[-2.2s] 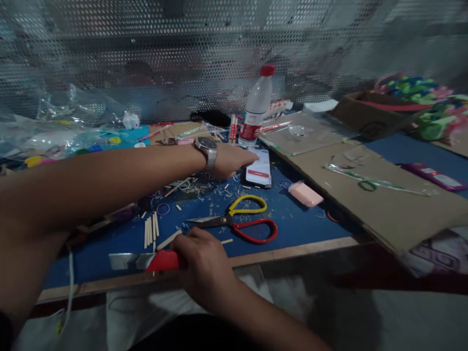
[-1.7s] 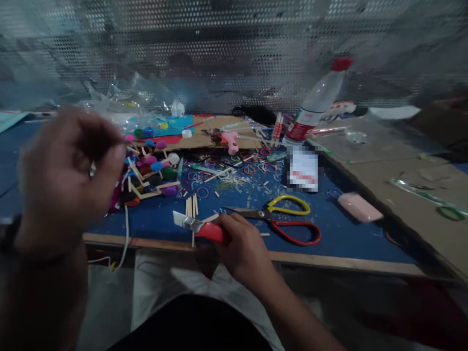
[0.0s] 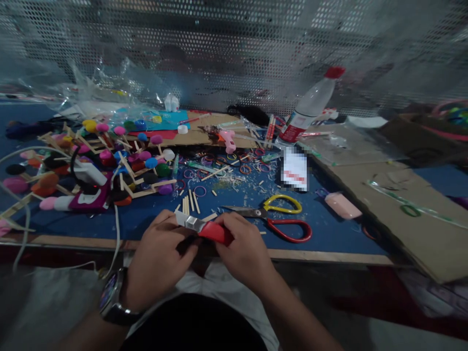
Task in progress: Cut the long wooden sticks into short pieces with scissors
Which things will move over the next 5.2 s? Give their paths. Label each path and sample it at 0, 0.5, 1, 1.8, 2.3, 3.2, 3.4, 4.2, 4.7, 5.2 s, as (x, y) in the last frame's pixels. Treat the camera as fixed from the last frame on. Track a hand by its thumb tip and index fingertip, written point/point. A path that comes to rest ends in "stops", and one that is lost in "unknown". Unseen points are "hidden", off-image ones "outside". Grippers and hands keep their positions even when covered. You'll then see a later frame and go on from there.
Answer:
red utility knife: (212, 231) (247, 225) (249, 284) (214, 275) (237, 274) (234, 285) (230, 286) (224, 299) (238, 285) (229, 267)
long wooden stick: (189, 225) (217, 234) (232, 233) (230, 234) (233, 234) stops
left hand: (197, 238)/(201, 236) (201, 234)/(205, 236) (201, 234)/(204, 240) (201, 234)/(203, 244) (203, 232)/(204, 240) (206, 233)/(203, 244) (205, 234)/(202, 245) (206, 235)/(202, 246) (206, 235)/(206, 241) (208, 233)/(210, 238)
right hand: (222, 237)/(210, 232) (225, 226)/(231, 220) (262, 281)/(238, 240) (208, 259)/(214, 261) (225, 277)/(220, 256) (223, 264)/(213, 260) (222, 264)/(211, 260) (219, 276)/(209, 280) (229, 265)/(220, 272) (225, 267)/(215, 273)

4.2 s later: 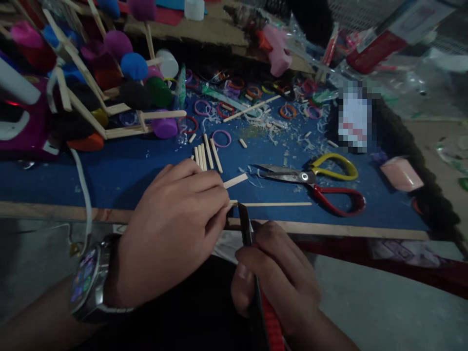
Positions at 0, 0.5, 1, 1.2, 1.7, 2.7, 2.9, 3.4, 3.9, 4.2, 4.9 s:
red utility knife: (262, 297) (288, 282) (264, 250) (260, 251) (256, 265) (259, 270) (258, 272) (259, 268) (264, 277) (269, 282) (327, 270)
long wooden stick: (269, 205) (273, 201) (270, 198) (269, 198) (268, 197) (268, 197) (269, 198) (269, 196) (267, 197) (271, 198) (275, 193)
short wooden stick piece: (233, 203) (235, 201) (235, 200) (234, 199) (234, 199) (233, 199) (234, 199) (234, 199) (230, 198) (219, 167) (219, 167)
left hand: (228, 203)/(219, 218) (229, 203)/(227, 212) (230, 200)/(231, 207) (229, 198)/(231, 204) (226, 197)/(230, 207) (227, 200)/(229, 214) (228, 200)/(230, 215) (226, 201)/(226, 217) (222, 202)/(224, 209) (219, 203)/(227, 190) (224, 201)/(227, 203)
right hand: (247, 259)/(233, 267) (266, 248)/(252, 259) (256, 248)/(245, 258) (248, 252)/(237, 257) (242, 243)/(237, 254) (238, 241)/(237, 257) (240, 237)/(237, 254) (241, 243)/(239, 259) (243, 238)/(236, 249) (244, 239)/(239, 252) (284, 251)/(304, 215)

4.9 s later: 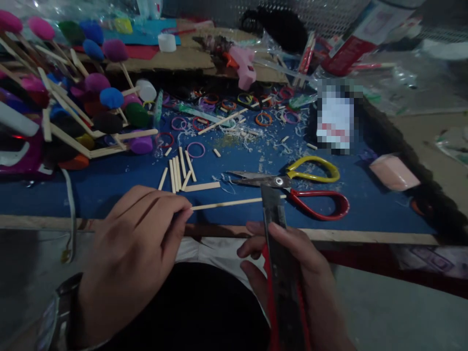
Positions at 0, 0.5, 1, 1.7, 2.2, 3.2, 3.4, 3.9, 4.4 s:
red utility knife: (282, 278) (281, 253) (318, 190) (301, 203) (271, 248) (263, 255) (260, 256) (261, 253) (269, 252)
long wooden stick: (235, 203) (220, 196) (230, 205) (246, 190) stops
left hand: (187, 212)/(191, 213) (183, 211)/(188, 210) (189, 218)/(194, 221) (214, 206)/(218, 211) (215, 211)/(219, 214) (219, 214)/(218, 219) stops
right hand: (253, 259)/(258, 223) (276, 265)/(292, 213) (299, 199)/(300, 174) (297, 211)/(286, 169) (276, 261)/(256, 216) (265, 265)/(249, 223) (264, 267)/(249, 222) (270, 262)/(251, 217) (276, 259)/(259, 213)

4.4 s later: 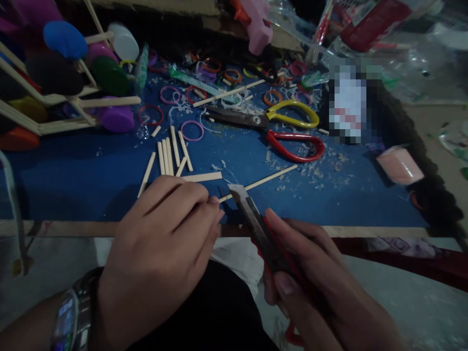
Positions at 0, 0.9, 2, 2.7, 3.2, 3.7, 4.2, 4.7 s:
red utility knife: (276, 255) (247, 233) (239, 222) (233, 212) (239, 221) (237, 217) (241, 227) (234, 213)
long wooden stick: (257, 183) (261, 183) (265, 181) (258, 173) (264, 176) (262, 174) (271, 189) (265, 183)
left hand: (220, 215)/(219, 217) (219, 229)/(225, 197) (216, 226)/(222, 204) (212, 226)/(218, 206) (218, 208)/(220, 206) (210, 206)/(220, 208) (215, 206)/(218, 212) (211, 203)/(216, 216)
right hand: (283, 262)/(266, 210) (252, 280)/(247, 221) (265, 276)/(240, 220) (263, 271)/(237, 215) (267, 273)/(237, 218) (264, 262)/(234, 207) (273, 283)/(238, 227) (256, 267)/(231, 208)

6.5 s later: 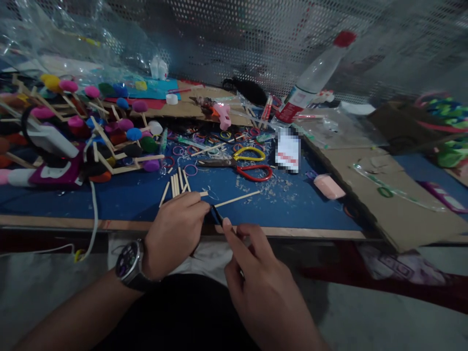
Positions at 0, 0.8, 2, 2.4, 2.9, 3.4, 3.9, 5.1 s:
red utility knife: (220, 221) (217, 216) (307, 199) (309, 201) stops
scissors with red and yellow handles: (233, 164) (233, 164) (233, 164) (233, 164) (233, 164) (233, 164) (233, 164) (256, 138)
long wooden stick: (235, 200) (236, 200) (253, 181) (215, 139) (210, 160) (213, 166) (211, 162) (176, 57)
left hand: (205, 207)/(211, 215) (205, 206)/(208, 215) (212, 182)/(215, 182) (214, 136)/(214, 142) (213, 155)/(198, 172) (209, 160)/(203, 176) (209, 155)/(200, 173) (158, 94)/(160, 127)
right hand: (238, 257)/(218, 223) (235, 250)/(217, 217) (311, 186)/(295, 175) (233, 147)/(224, 154) (224, 160)/(218, 174) (229, 169)/(221, 179) (218, 164)/(217, 175) (258, 156)/(263, 138)

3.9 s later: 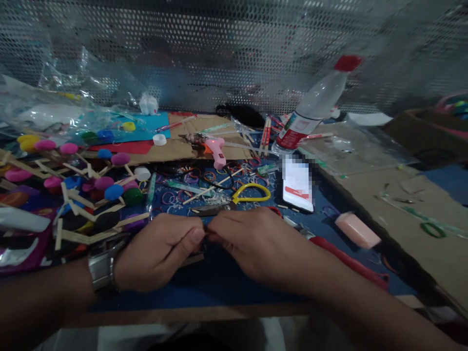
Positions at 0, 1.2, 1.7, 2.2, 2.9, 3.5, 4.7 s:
scissors with red and yellow handles: (230, 207) (260, 200) (251, 215) (213, 227) (208, 226) stops
long wooden stick: (205, 233) (147, 128) (160, 132) (181, 149) (207, 171) (206, 170) (202, 168)
left hand: (201, 230)/(190, 255) (127, 174)/(135, 207) (136, 175)/(150, 205) (138, 186)/(157, 217) (171, 201)/(173, 230) (172, 201)/(175, 228) (172, 201)/(186, 223)
right hand: (214, 234)/(215, 246) (265, 224)/(269, 199) (263, 241)/(242, 205) (225, 270)/(199, 224) unknown

